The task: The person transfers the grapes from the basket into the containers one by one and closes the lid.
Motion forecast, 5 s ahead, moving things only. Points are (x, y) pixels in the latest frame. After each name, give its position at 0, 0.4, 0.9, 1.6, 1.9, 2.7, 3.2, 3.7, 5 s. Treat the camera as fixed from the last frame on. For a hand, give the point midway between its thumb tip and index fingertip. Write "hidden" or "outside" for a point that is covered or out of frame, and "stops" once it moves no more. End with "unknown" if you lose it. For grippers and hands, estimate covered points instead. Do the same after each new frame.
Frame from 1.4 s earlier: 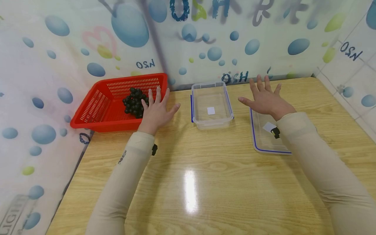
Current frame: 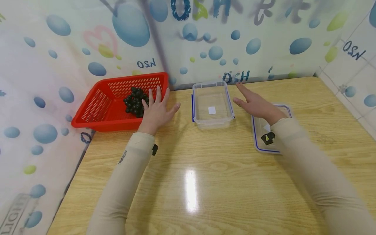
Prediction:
dark grape bunch: hidden hidden hidden (149, 107) (148, 106) (149, 105) (149, 104) (150, 104) (148, 99)
left hand: (171, 96) (171, 96) (171, 94) (149, 95) (147, 99) (150, 101) (152, 102) (153, 107) (149, 100)
right hand: (232, 91) (230, 94) (226, 98) (226, 99) unknown

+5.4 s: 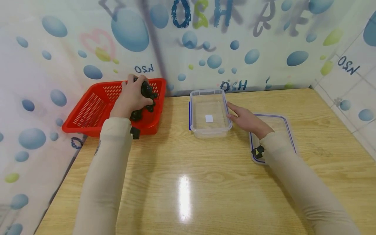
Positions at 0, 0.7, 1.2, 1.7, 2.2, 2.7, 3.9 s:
dark grape bunch: (145, 92) (188, 88) (207, 96) (210, 100) (211, 102) (211, 102) (208, 102)
left hand: (147, 92) (188, 88) (206, 95) (210, 99) (212, 98) (211, 99) (210, 94)

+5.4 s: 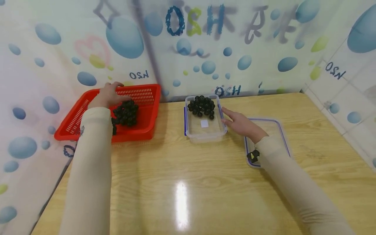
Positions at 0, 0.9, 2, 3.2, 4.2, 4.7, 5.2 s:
dark grape bunch: (126, 113) (130, 113) (128, 112) (137, 86) (200, 107) (204, 112) (207, 114)
left hand: (124, 91) (133, 104) (128, 104) (136, 81) (200, 102) (205, 108) (208, 112)

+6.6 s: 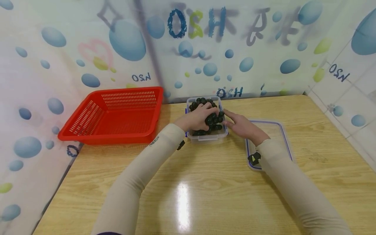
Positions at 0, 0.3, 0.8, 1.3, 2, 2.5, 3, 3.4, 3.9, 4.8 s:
left hand: (212, 121) (212, 122) (214, 124) (214, 126) (214, 126) (213, 118) (215, 113) (226, 111) (239, 113) (250, 129)

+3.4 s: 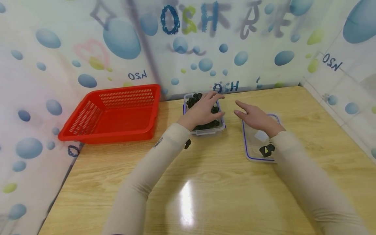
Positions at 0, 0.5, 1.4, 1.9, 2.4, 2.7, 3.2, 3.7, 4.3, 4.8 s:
clear plastic lid with blue seal: (264, 136) (264, 136) (264, 136) (264, 136) (266, 136) (265, 136) (265, 136) (264, 130) (252, 120) (237, 115)
left hand: (222, 105) (234, 107) (245, 122) (245, 121) (239, 119) (242, 119) (240, 121) (239, 115) (225, 107) (209, 102)
right hand: (232, 106) (252, 105) (285, 117) (286, 122) (286, 123) (286, 123) (284, 122) (284, 114) (274, 105) (257, 101)

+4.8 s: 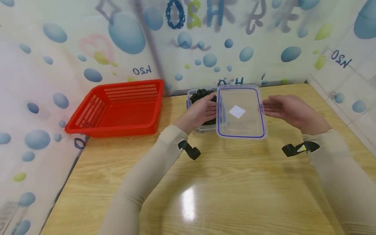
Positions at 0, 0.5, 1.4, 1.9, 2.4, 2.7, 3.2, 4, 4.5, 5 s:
clear plastic lid with blue seal: (241, 112) (224, 106) (215, 104) (210, 102) (208, 94) (207, 86) (207, 77) (205, 75) (205, 77) (205, 90)
left hand: (213, 99) (196, 94) (186, 96) (184, 98) (182, 92) (180, 87) (178, 82) (176, 82) (175, 83) (177, 86)
right hand: (262, 98) (246, 92) (235, 93) (228, 95) (228, 88) (227, 82) (229, 74) (227, 75) (229, 77) (225, 79)

